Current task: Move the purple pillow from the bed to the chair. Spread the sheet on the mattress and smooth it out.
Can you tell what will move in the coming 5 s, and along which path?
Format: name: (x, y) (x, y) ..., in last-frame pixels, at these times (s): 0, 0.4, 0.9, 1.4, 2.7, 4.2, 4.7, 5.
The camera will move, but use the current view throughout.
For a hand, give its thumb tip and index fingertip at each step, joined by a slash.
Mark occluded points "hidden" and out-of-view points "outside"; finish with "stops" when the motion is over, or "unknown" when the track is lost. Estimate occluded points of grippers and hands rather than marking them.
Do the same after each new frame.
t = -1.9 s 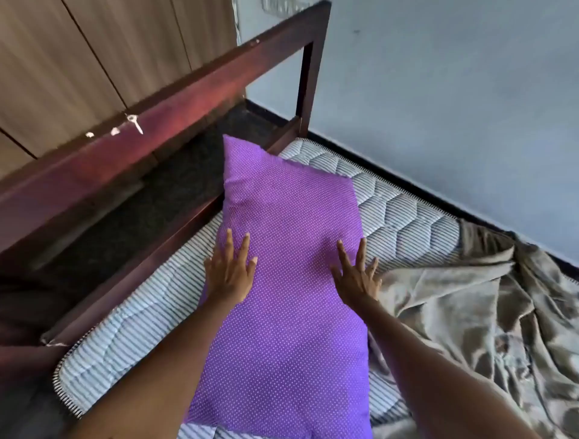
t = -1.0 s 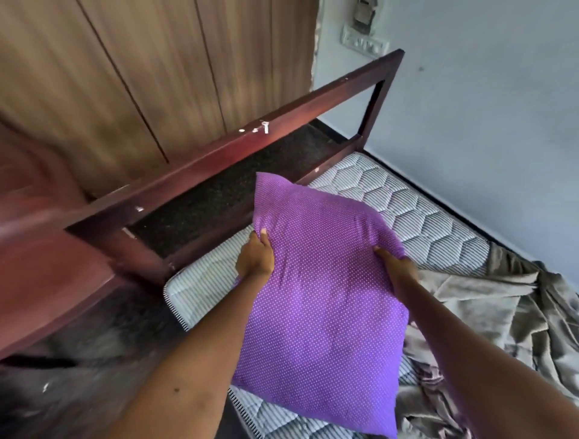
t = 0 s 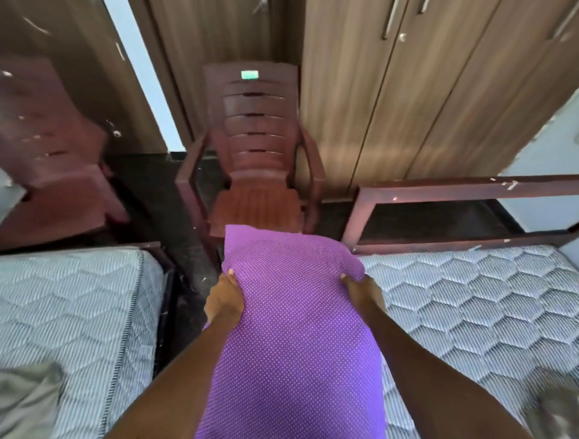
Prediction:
purple dotted pillow: (295, 339) (273, 278) (275, 216) (263, 187) (251, 203) stops
grey-beige bed sheet: (556, 412) (556, 412) (556, 412) (556, 412) (556, 412) (556, 412) outside outside
left hand: (231, 269)/(224, 279) (202, 213)/(199, 222) (219, 148)/(219, 157) (215, 128)/(213, 139) (298, 208)/(301, 214) outside outside outside
right hand: (342, 272)/(353, 280) (308, 209)/(314, 215) (307, 144)/(311, 150) (286, 123)/(295, 128) (298, 211)/(310, 216) outside outside outside

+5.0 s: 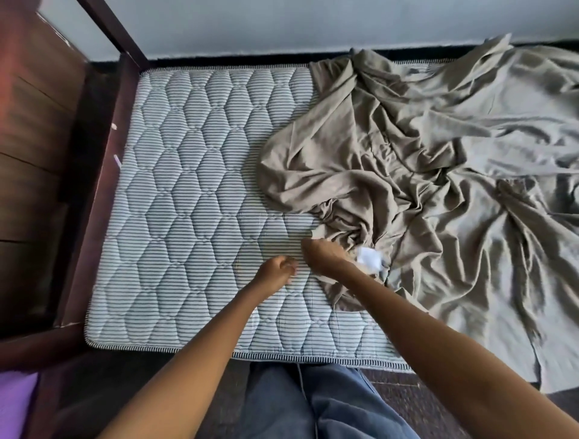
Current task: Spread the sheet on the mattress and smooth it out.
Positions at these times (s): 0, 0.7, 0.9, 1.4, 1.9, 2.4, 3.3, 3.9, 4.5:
grey-beige bed sheet: (448, 195) (420, 247) (403, 264) (366, 271) (355, 267) (347, 254) (330, 253) (320, 264) (310, 239)
left hand: (297, 268)/(298, 265) (213, 209)/(225, 203) (183, 192)/(212, 204) (163, 236)/(162, 229) (88, 192)/(111, 189) (144, 199)/(155, 193) (8, 181)/(32, 168) (105, 186)/(99, 182) (10, 157)/(13, 135)
right hand: (308, 246)/(306, 244) (236, 197)/(223, 189) (227, 200)/(202, 171) (203, 174)/(198, 185) (234, 173)/(232, 181) (171, 194)/(167, 198) (86, 123)/(85, 116) (140, 187)/(147, 193) (178, 88)/(189, 97)

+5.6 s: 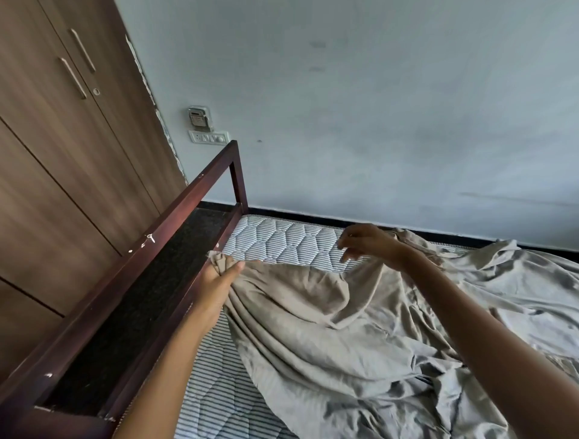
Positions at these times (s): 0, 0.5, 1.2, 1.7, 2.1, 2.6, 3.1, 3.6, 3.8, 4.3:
grey-beige bed sheet: (416, 344) (425, 342) (436, 336) (421, 336) (425, 335) (405, 332) (388, 330) (398, 332) (397, 330) (400, 320)
left hand: (248, 260)/(239, 270) (267, 263)/(251, 264) (292, 272)/(297, 266) (275, 269)/(268, 271) (297, 252)/(296, 255) (281, 274)/(273, 265) (224, 261)/(239, 266) (252, 277)/(245, 279) (238, 282)/(229, 284) (270, 266)/(272, 269)
right hand: (339, 244)/(340, 248) (320, 290)/(331, 294) (316, 277)/(308, 267) (347, 264)/(345, 261) (300, 251)/(298, 246) (322, 244)/(326, 247) (284, 241)/(279, 246) (331, 271)/(323, 260) (355, 261)/(353, 250) (288, 282)/(281, 275)

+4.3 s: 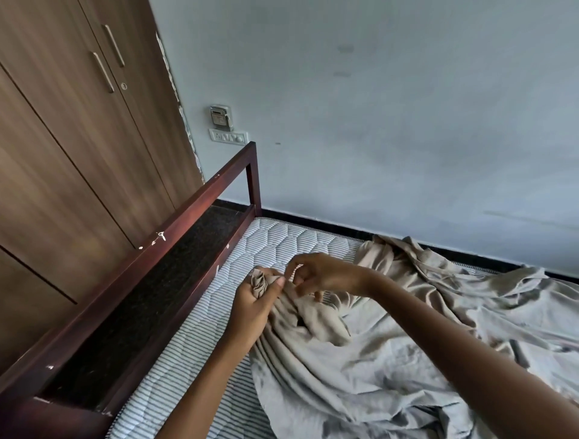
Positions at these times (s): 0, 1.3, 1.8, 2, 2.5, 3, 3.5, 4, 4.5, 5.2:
grey-beige bed sheet: (416, 353) (419, 338) (396, 344) (402, 345) (408, 343) (424, 340) (424, 340) (429, 347) (442, 351) (450, 353)
left hand: (279, 278)/(281, 282) (295, 271)/(291, 266) (213, 283)/(215, 280) (247, 268)/(256, 265) (279, 295)/(288, 294) (303, 303)/(299, 291) (286, 277)/(288, 280) (290, 281)/(298, 283) (272, 275)/(303, 278) (289, 290)/(310, 288)
right hand: (297, 298)/(290, 290) (291, 256)/(294, 265) (369, 264)/(387, 268) (346, 260)/(337, 255) (343, 247)/(343, 254) (324, 257)/(326, 259) (308, 273)/(316, 275) (311, 303)/(307, 292) (298, 326)/(305, 305) (306, 329)/(303, 308)

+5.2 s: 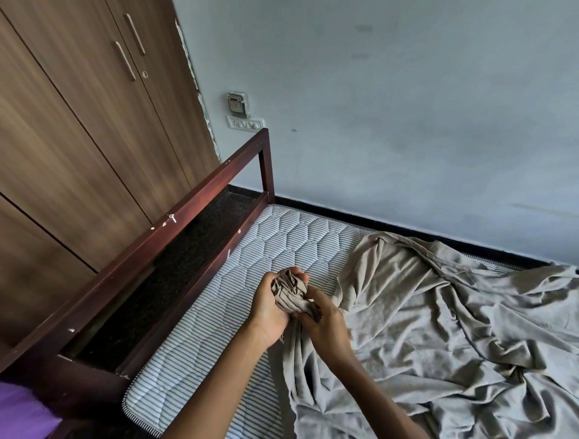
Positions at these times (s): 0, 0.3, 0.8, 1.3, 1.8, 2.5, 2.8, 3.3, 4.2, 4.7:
grey-beige bed sheet: (439, 344) (427, 342) (421, 337) (342, 294) (305, 307) (294, 299) (293, 299) (288, 296) (285, 288) (286, 291)
left hand: (281, 274)/(301, 272) (275, 265)/(295, 260) (293, 281)/(287, 268) (196, 244)/(205, 250) (212, 266)/(214, 255) (212, 265)/(212, 264) (211, 264)/(209, 263) (210, 264)/(210, 265) (185, 259)/(183, 266) (171, 271)/(167, 270)
right hand: (296, 313)/(295, 292) (298, 301)/(298, 291) (291, 298)/(290, 292) (249, 281)/(247, 266) (225, 289)/(223, 278) (216, 281)/(215, 280) (216, 281)/(220, 276) (220, 286)/(221, 283) (209, 289)/(212, 281) (202, 314)/(209, 299)

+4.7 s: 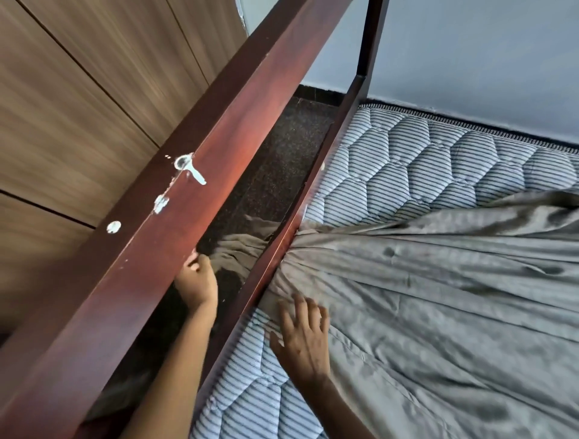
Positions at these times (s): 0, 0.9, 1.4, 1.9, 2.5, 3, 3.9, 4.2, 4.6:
grey-beige bed sheet: (452, 308) (460, 345) (461, 362) (449, 394) outside outside outside outside outside
left hand: (202, 256)/(194, 250) (278, 305)/(280, 320) (230, 354)/(240, 357) (194, 424)/(203, 422) outside outside outside outside outside
right hand: (274, 337)/(282, 307) (294, 384)/(275, 362) outside/(282, 428) outside outside outside outside outside outside

